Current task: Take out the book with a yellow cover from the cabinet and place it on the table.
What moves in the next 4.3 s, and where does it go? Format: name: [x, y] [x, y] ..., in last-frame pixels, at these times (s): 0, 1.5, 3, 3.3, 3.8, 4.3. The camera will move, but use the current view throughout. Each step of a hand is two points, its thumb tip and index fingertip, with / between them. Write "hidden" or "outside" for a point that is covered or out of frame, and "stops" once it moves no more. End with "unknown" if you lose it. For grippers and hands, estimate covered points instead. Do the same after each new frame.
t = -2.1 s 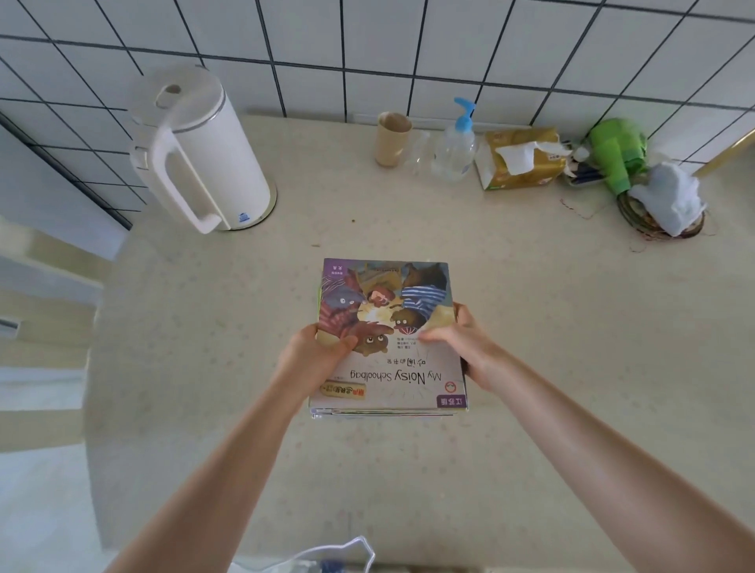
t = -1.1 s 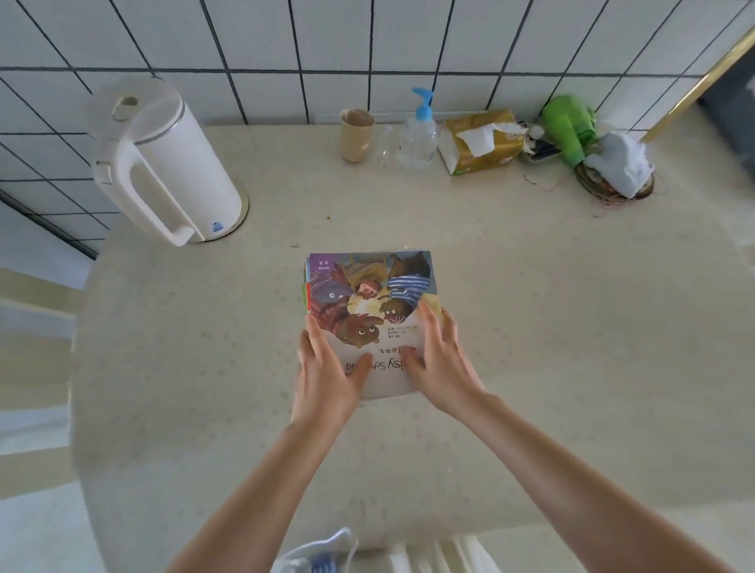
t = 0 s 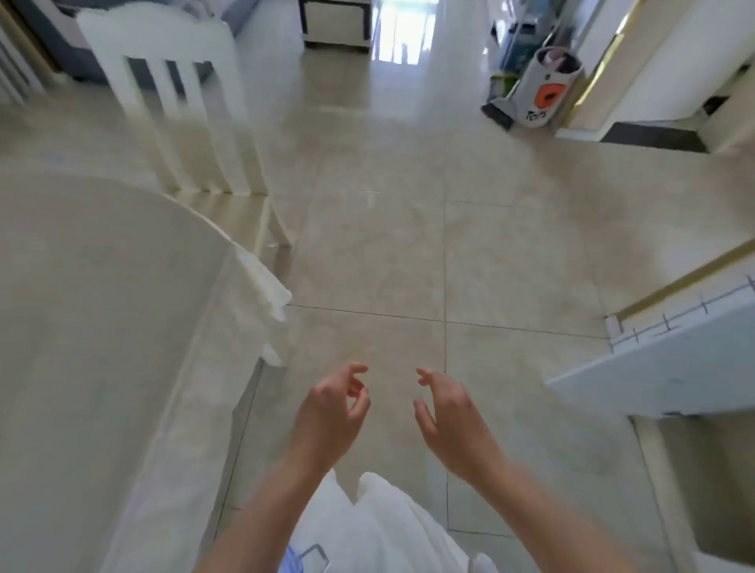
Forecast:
left hand: [363, 393]/[367, 370] outside outside outside outside outside
right hand: [419, 401]/[418, 371] outside outside outside outside outside

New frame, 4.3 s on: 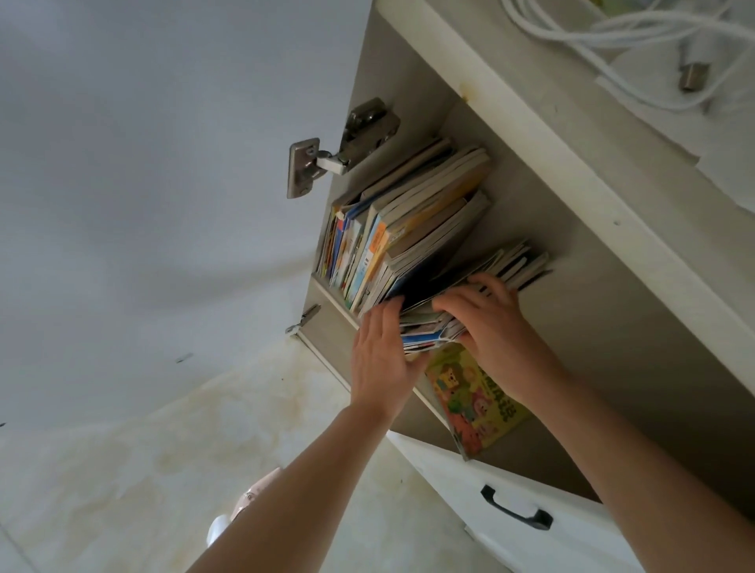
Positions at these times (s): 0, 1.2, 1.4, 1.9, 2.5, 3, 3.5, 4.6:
stack of books with yellow cover: [472, 310] [456, 314] [455, 316] [454, 318] [471, 314] [437, 307] [441, 300] [421, 349]
left hand: [434, 350]/[403, 299] [417, 361]/[395, 328] [416, 360]/[395, 328] [426, 364]/[398, 327] [417, 355]/[398, 309] [431, 391]/[401, 311] [426, 358]/[408, 317] [398, 403]/[380, 354]
right hand: [454, 340]/[433, 302] [476, 391]/[477, 406] [476, 387]/[487, 405] [470, 369]/[478, 386] [499, 362]/[520, 346] [400, 382]/[412, 345] [450, 310]/[479, 265] [458, 355]/[458, 295]

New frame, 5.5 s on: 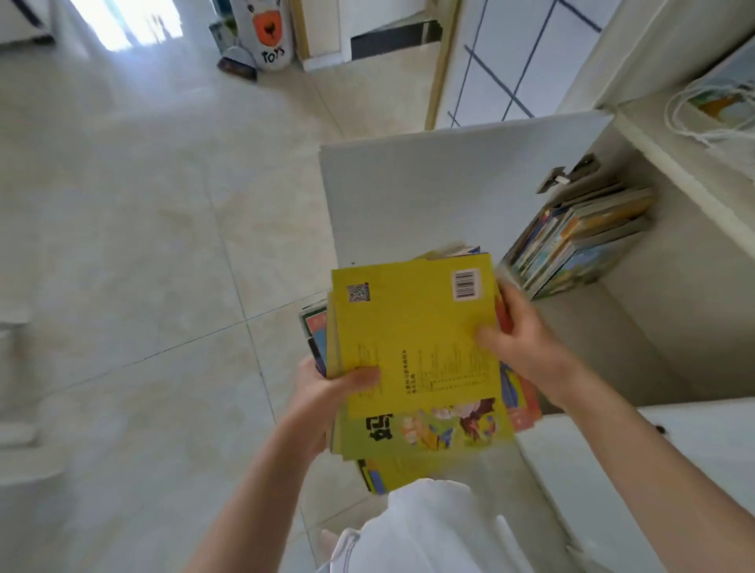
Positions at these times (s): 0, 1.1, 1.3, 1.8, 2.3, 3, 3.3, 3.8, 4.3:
stack of books with yellow cover: [415, 360] outside outside outside hidden outside outside outside outside
left hand: [385, 383]/[371, 346] outside outside unknown
right hand: [464, 335]/[465, 290] outside outside outside unknown

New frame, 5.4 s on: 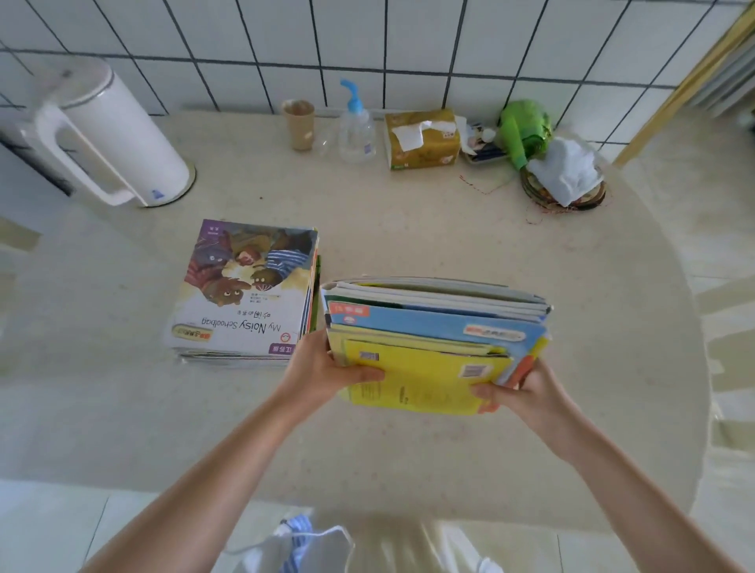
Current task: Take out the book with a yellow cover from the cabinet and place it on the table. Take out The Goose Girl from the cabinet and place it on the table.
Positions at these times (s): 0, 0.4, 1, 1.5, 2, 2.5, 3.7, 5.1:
stack of books with yellow cover: [431, 343] [314, 313] [167, 260] [151, 250] [157, 251] [159, 261] [160, 529] hidden
left hand: [378, 382]/[375, 344] [294, 320]/[271, 289] [190, 266]/[183, 247] [191, 273]/[187, 253] [185, 270]/[180, 253] [185, 269]/[180, 254] outside unknown
right hand: [471, 393]/[472, 362] [391, 342]/[387, 309] [275, 293]/[277, 282] [260, 281]/[264, 267] [245, 279]/[288, 250] [256, 285]/[287, 261] outside unknown

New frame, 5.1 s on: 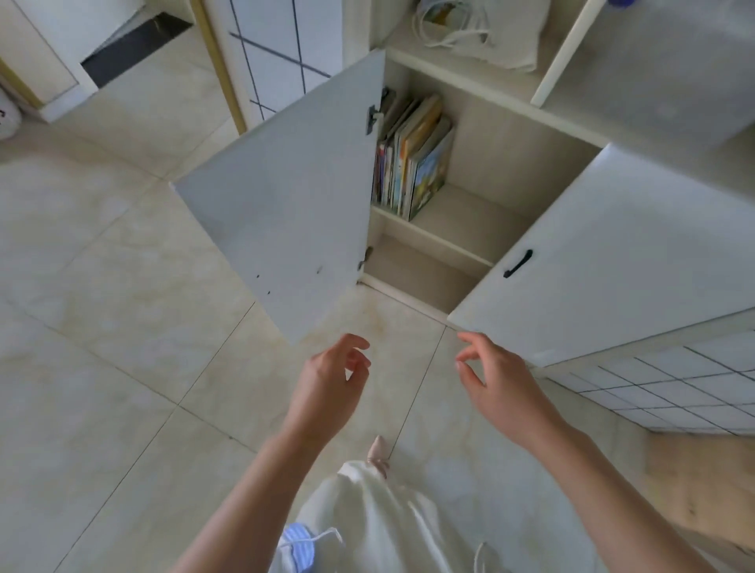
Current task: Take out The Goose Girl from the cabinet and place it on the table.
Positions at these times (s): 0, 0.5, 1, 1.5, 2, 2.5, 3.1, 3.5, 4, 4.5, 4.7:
stack of books with The Goose Girl cover: [425, 160] [425, 160] [425, 160] [425, 160] [430, 153] [431, 147] [422, 170] [421, 178] [416, 179] [416, 182] [422, 196]
left hand: [358, 364]/[367, 350] [388, 219]/[397, 211] [407, 190]/[406, 177] [412, 189]/[398, 164] [421, 188]/[404, 167] [425, 177]/[405, 162] [417, 198]/[398, 182] [417, 201]/[396, 183] [408, 203]/[391, 184] [402, 202]/[384, 190] [406, 208]/[390, 197]
right hand: [460, 364]/[460, 338] [457, 205]/[454, 192] [429, 163]/[421, 143] [428, 173]/[410, 135] [426, 172]/[414, 138] [429, 174]/[415, 140] [417, 188]/[403, 156] [427, 180]/[446, 134] [428, 185]/[420, 167] [427, 189]/[425, 168] [435, 197]/[434, 178]

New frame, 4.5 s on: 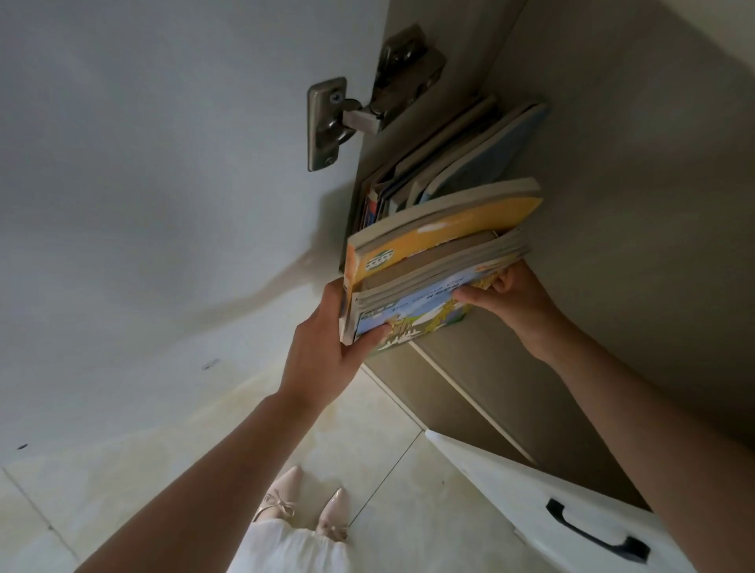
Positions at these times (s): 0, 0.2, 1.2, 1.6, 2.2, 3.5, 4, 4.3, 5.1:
stack of books with The Goose Girl cover: [436, 266] [441, 302] hidden hidden hidden hidden hidden hidden hidden
left hand: [388, 322]/[358, 283] [391, 348]/[363, 306] unknown
right hand: [453, 300]/[464, 249] [464, 324]/[475, 278] unknown

